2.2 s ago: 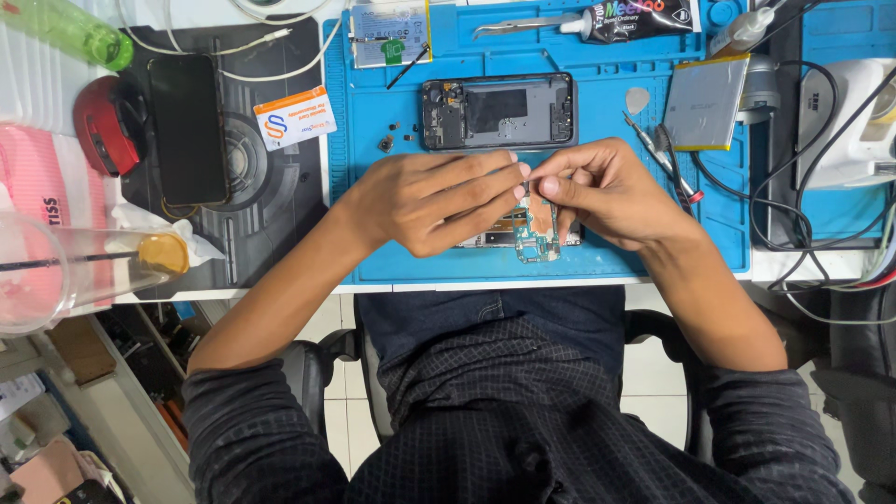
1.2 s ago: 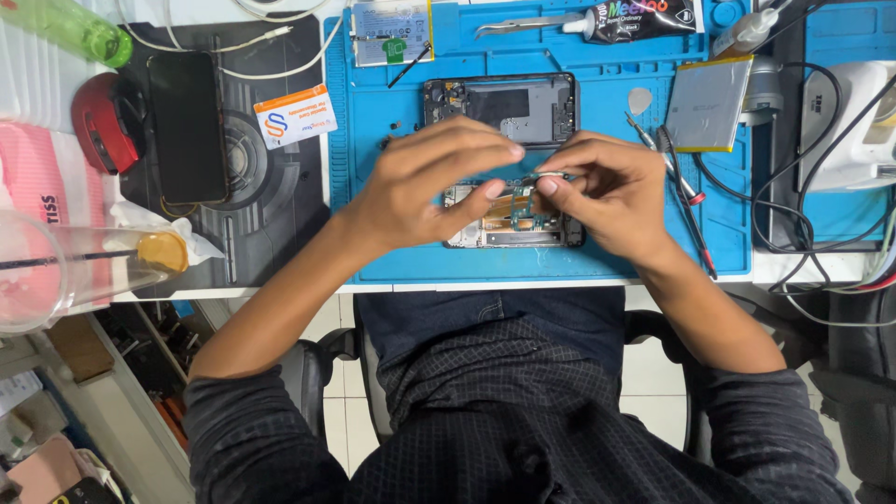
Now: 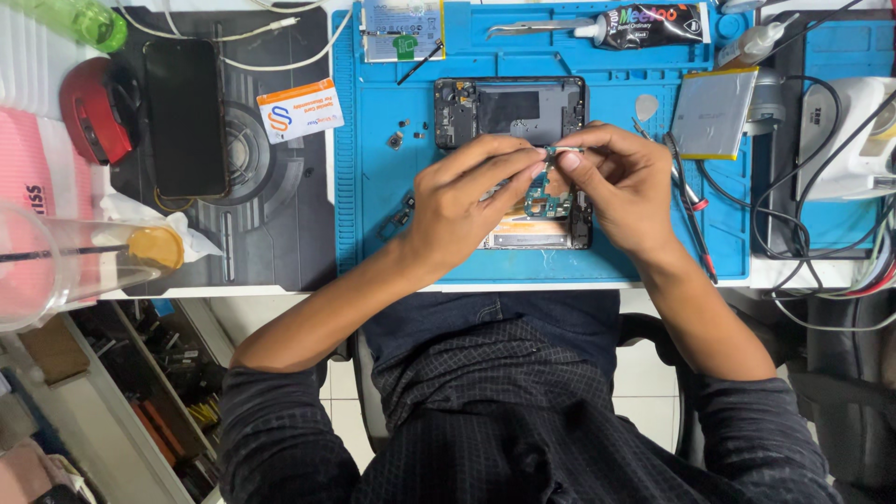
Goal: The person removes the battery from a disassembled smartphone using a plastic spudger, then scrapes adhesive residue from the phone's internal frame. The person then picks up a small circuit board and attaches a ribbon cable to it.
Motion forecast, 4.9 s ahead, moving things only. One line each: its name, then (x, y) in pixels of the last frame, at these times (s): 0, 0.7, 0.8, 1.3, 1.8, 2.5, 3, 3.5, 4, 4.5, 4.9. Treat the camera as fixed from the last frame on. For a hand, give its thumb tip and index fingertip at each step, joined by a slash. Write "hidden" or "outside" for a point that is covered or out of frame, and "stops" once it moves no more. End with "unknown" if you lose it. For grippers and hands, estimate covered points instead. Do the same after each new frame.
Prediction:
green phone circuit board: (549, 186) (547, 182) (547, 182) (551, 179) (554, 177) (552, 177) (555, 177) (555, 175) (554, 176) (551, 178) (543, 165)
right hand: (561, 149)/(552, 139) (554, 161)/(553, 143) (556, 159)/(555, 142) (555, 161)/(560, 141) (557, 159)/(565, 140) (554, 161)/(558, 142) (557, 164)/(559, 146) (559, 167)/(560, 150) (557, 165)/(558, 153) (551, 165)/(549, 143) (561, 148)/(552, 127)

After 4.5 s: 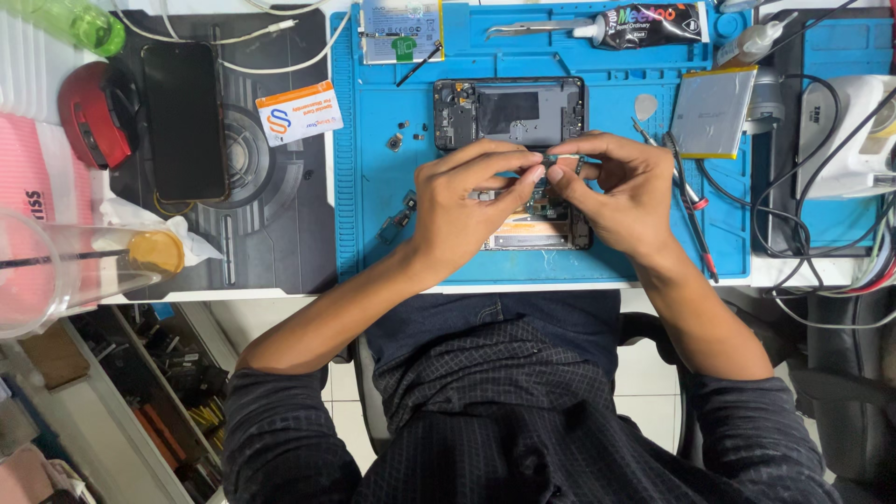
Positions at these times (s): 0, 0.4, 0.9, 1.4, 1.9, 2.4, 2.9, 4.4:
green phone circuit board: (550, 179) (543, 166) (540, 163) (537, 159) (539, 159) (539, 161) (535, 172) (538, 170)
left hand: (536, 173)/(540, 154) (543, 167)/(534, 144) (541, 167)/(537, 163) (544, 167)/(538, 162) (544, 165)/(542, 158) (547, 168)/(543, 161) (547, 180)/(541, 164) (559, 180)/(552, 170)
right hand: (550, 166)/(548, 144) (561, 149)/(551, 128) (561, 154)/(555, 132) (556, 155)/(560, 130) (561, 154)/(564, 131) (559, 152)/(564, 135) (556, 167)/(568, 151) (566, 173)/(567, 153)

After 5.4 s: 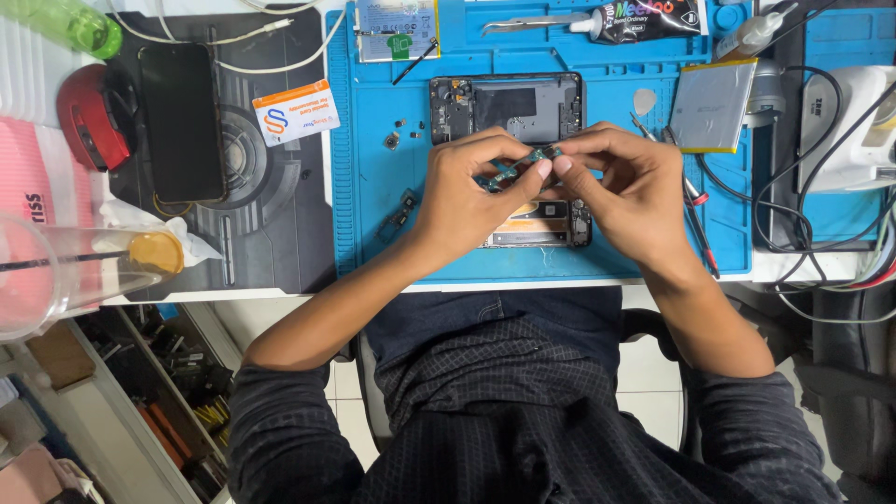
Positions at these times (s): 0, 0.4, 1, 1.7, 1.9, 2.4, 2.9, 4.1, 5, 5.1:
green phone circuit board: (524, 165) (518, 166) (519, 164) (519, 163) (518, 162) (516, 163) (514, 165) (523, 162) (549, 143) (549, 144)
left hand: (546, 168)/(537, 160) (541, 171)/(534, 163) (541, 170)/(534, 163) (542, 165)/(535, 160) (540, 168)/(534, 159) (540, 163)/(534, 154) (537, 166)/(532, 150) (525, 172)/(516, 140) (394, 114)/(397, 110) (392, 113)/(395, 111)
right hand: (559, 164)/(552, 149) (558, 162)/(554, 153) (558, 162)/(553, 150) (560, 159)/(554, 148) (558, 158)/(553, 147) (556, 160)/(553, 148) (559, 153)/(552, 147) (561, 155)/(557, 142) (573, 139)/(584, 97) (574, 140)/(585, 96)

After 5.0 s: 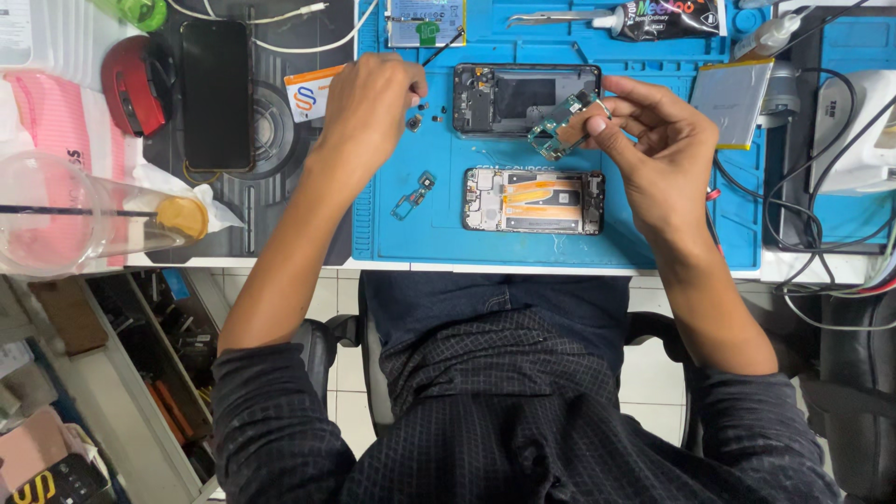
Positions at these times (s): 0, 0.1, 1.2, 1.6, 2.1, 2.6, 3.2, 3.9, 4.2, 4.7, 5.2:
green phone circuit board: (567, 126) (567, 126) (567, 124) (595, 103) (603, 107) (614, 114) (628, 110) (628, 113) stops
tiny black camera module: (421, 106) (421, 106) hidden hidden hidden (576, 116) (590, 114) stops
left hand: (416, 97)/(419, 93) (414, 97)/(418, 94) (523, 141)/(518, 127) (553, 125)/(547, 111) (566, 116)/(563, 100) (580, 137)/(580, 117) (586, 142)/(587, 121) (588, 144)/(587, 128) (586, 147)/(587, 128) (588, 149)/(591, 129) (584, 137)/(584, 117)
right hand: (591, 121)/(603, 81) (591, 122)/(604, 81) (600, 120)/(604, 82) (609, 127)/(629, 84) (594, 133)/(614, 81) (590, 119)/(613, 71) (598, 105)/(621, 69) (598, 110)/(623, 78) (596, 112)/(622, 81) (598, 110)/(623, 84) (596, 117)/(623, 90)

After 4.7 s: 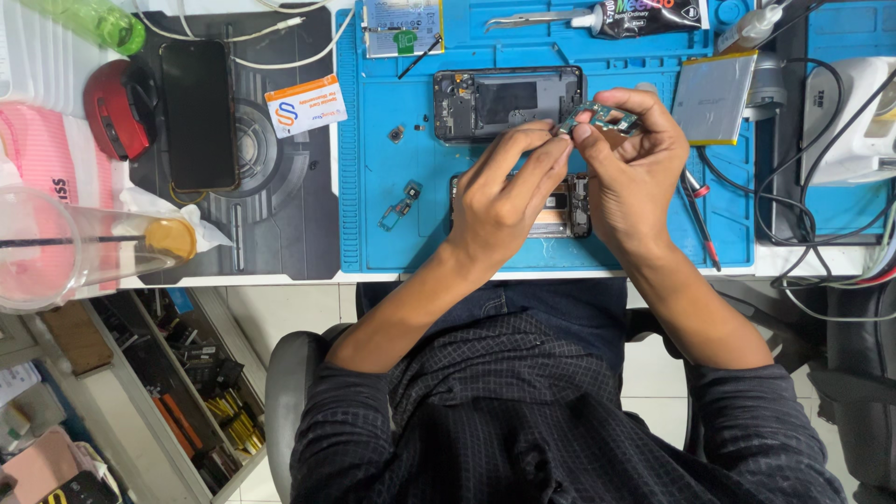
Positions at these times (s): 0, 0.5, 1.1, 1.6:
green phone circuit board: (601, 119) (602, 123) (588, 141) (583, 151)
tiny black camera module: (563, 126) (564, 127) (549, 143) (548, 147)
left hand: (565, 155)/(564, 136) (559, 144)/(557, 124) (552, 156)/(543, 147) (547, 164)/(544, 153)
right hand: (573, 115)/(596, 88) (572, 122)/(597, 94) (565, 151)/(582, 123) (558, 158)/(570, 134)

